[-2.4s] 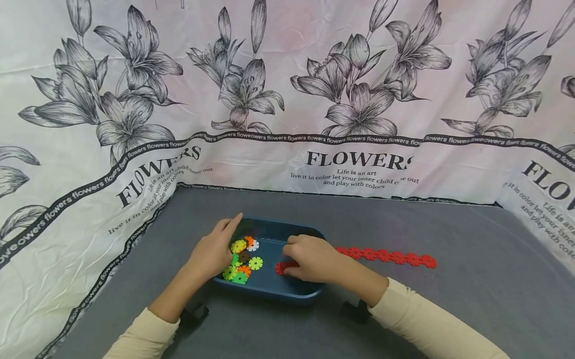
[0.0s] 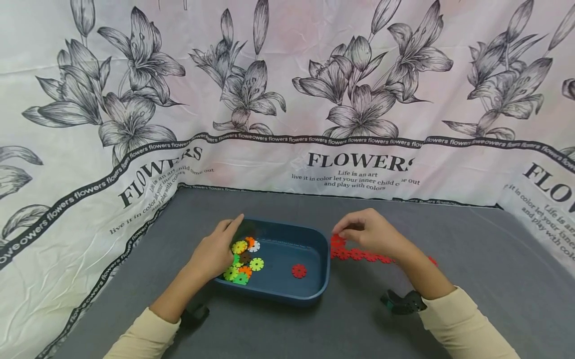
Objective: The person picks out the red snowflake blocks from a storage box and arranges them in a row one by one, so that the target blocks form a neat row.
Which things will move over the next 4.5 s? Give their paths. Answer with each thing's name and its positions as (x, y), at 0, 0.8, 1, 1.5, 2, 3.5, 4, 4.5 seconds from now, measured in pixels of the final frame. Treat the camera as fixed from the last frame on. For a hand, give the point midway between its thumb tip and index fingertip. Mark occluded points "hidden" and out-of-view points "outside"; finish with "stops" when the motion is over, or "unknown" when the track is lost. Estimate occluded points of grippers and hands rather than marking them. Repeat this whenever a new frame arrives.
red snowflake block: (338, 243) (427, 254) (440, 256) (449, 262) (447, 263) hidden (445, 264) (445, 265)
right hand: (342, 235) (427, 245) (441, 248) (447, 252) (448, 259) unknown

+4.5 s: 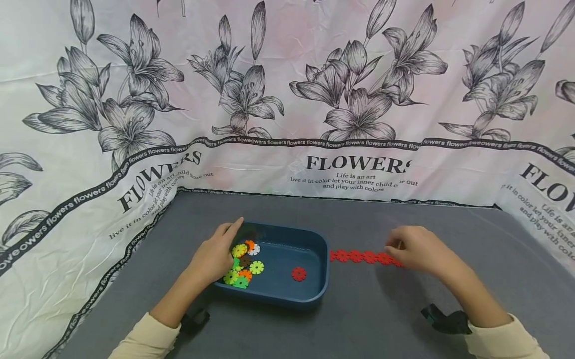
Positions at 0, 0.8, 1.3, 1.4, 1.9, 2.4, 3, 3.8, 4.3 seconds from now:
red snowflake block: (299, 273) (297, 270) (290, 259) (290, 254) (291, 247) (304, 243) (330, 239) (391, 247) (445, 254)
right hand: (389, 251) (303, 272) (292, 252) (294, 250) (296, 243) (309, 239) (335, 235) (397, 243) (447, 250)

